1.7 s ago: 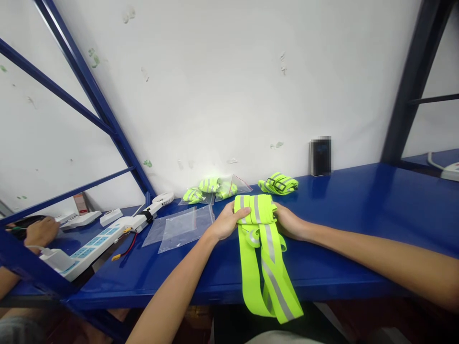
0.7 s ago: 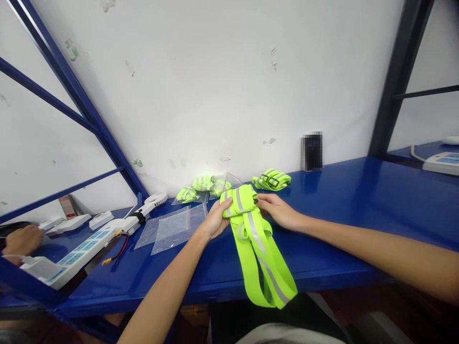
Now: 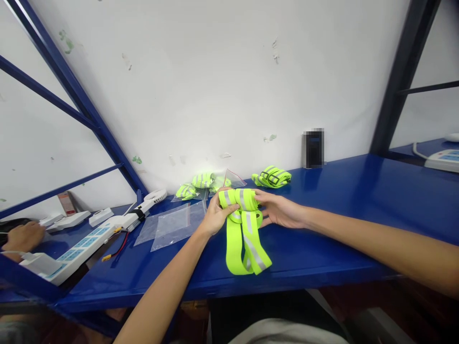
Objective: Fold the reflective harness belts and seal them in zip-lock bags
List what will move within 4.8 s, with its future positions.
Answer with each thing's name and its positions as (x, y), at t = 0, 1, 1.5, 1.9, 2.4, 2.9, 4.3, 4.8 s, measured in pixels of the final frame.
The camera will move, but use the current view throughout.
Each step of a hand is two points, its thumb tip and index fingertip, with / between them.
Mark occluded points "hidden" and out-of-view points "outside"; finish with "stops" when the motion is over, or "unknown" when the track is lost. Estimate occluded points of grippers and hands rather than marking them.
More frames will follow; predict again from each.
neon yellow reflective harness belt: (243, 225) (245, 221) (243, 217) (251, 217) (250, 214) (251, 206) (265, 191) (261, 197)
left hand: (239, 205)/(232, 191) (241, 208)/(235, 197) (240, 205)/(237, 197) (240, 204)/(243, 196) (241, 203)/(237, 186) (245, 210)/(238, 188) (249, 204)/(245, 184) (259, 210)/(265, 207)
right hand: (255, 198)/(244, 192) (252, 217)/(243, 204) (253, 210)/(245, 197) (254, 199)/(250, 192) (256, 201)/(252, 187) (256, 203)/(256, 181) (266, 180)/(261, 178) (258, 189)/(257, 187)

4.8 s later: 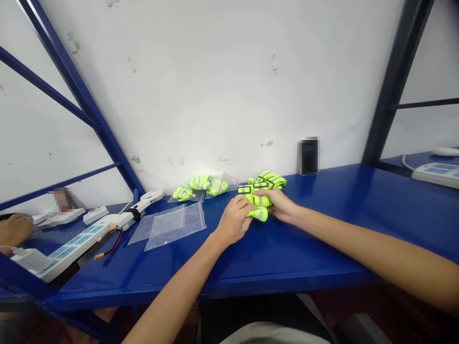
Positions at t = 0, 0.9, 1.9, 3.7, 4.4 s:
neon yellow reflective harness belt: (255, 202) (249, 210) (248, 208) (256, 199) (248, 202)
clear zip-lock bag: (174, 226) (174, 226) (174, 226) (213, 206) (211, 207)
left hand: (253, 215)/(259, 211) (250, 212)/(245, 197) (249, 210)/(243, 190) (263, 216)/(258, 185) (247, 214)/(248, 187)
right hand: (252, 194)/(252, 192) (250, 207)/(244, 194) (244, 204)/(244, 186) (253, 190)/(253, 185) (252, 199)/(257, 199)

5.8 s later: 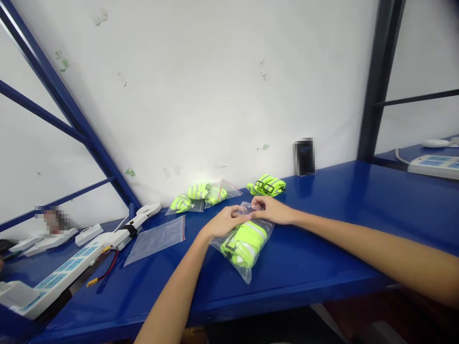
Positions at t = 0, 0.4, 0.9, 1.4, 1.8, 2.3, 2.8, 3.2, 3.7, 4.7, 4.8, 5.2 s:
neon yellow reflective harness belt: (245, 242) (242, 242) (255, 244) (264, 256) (280, 262) (277, 259) (276, 258) stops
clear zip-lock bag: (244, 242) (239, 241) (253, 244) (262, 256) (278, 262) (275, 259) (275, 258) (275, 258) (274, 259) stops
left hand: (249, 218)/(250, 217) (247, 219)/(242, 193) (246, 218)/(246, 220) (248, 229)/(242, 234) (248, 223)/(243, 231) (245, 217)/(244, 222) (245, 217)/(245, 221) (245, 218)/(245, 222) (246, 220)/(245, 222) (247, 218)/(247, 221) stops
right hand: (249, 217)/(254, 212) (246, 215)/(261, 220) (249, 214)/(255, 220) (257, 223)/(258, 225) (254, 214)/(247, 217) (251, 218)/(252, 222) (250, 216)/(251, 222) (251, 217)/(252, 222) stops

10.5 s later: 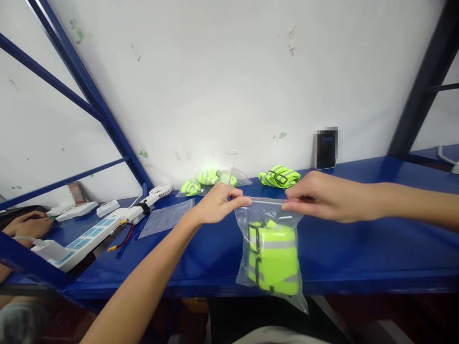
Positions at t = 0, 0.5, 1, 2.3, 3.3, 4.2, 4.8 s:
neon yellow reflective harness belt: (274, 256) (209, 202) (218, 182) (255, 179) stops
neon yellow reflective harness belt: (280, 178) (280, 178) (275, 179) (286, 216) (257, 211) (257, 233) (258, 243)
clear zip-lock bag: (271, 248) (209, 195) (220, 182) (259, 180) stops
clear zip-lock bag: (167, 218) (167, 218) (170, 221) (184, 221) stops
left hand: (251, 201)/(233, 213) (169, 184)/(174, 193) (200, 220)/(203, 215) (267, 186)/(258, 177) (246, 215)/(249, 196) (240, 204)/(241, 187) (249, 207)/(245, 189)
right hand: (285, 215)/(311, 215) (223, 165)/(227, 177) (266, 172)/(275, 178) (292, 210)/(274, 200) (265, 210)/(253, 198) (263, 190)/(254, 204) (261, 193)/(255, 183)

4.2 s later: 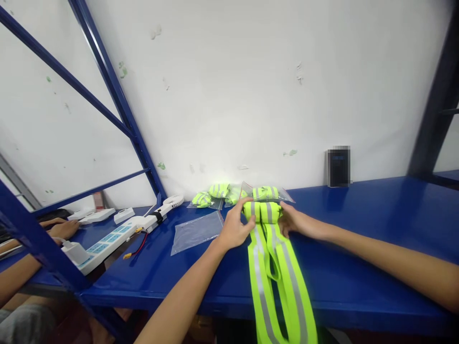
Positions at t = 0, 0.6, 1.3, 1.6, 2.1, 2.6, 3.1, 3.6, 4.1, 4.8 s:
neon yellow reflective harness belt: (271, 250) (273, 261) (276, 267) (278, 268) (278, 268) (277, 267) (280, 269) (276, 268) (273, 265) (270, 271)
left hand: (253, 218)/(254, 202) (263, 223)/(259, 204) (260, 217)/(260, 222) (261, 221)/(266, 216) (265, 222)/(269, 218) (269, 222)/(271, 217) (269, 222)/(271, 215) (268, 229)/(271, 215) (269, 222)/(270, 217) (260, 225)/(255, 221)
right hand: (277, 206)/(267, 219) (275, 209)/(268, 199) (271, 220)/(263, 217) (271, 221)/(274, 225) (268, 225)/(262, 216) (269, 222)/(265, 213) (268, 225)/(264, 213) (270, 226)/(263, 217) (265, 224)/(262, 217) (271, 233)/(258, 213)

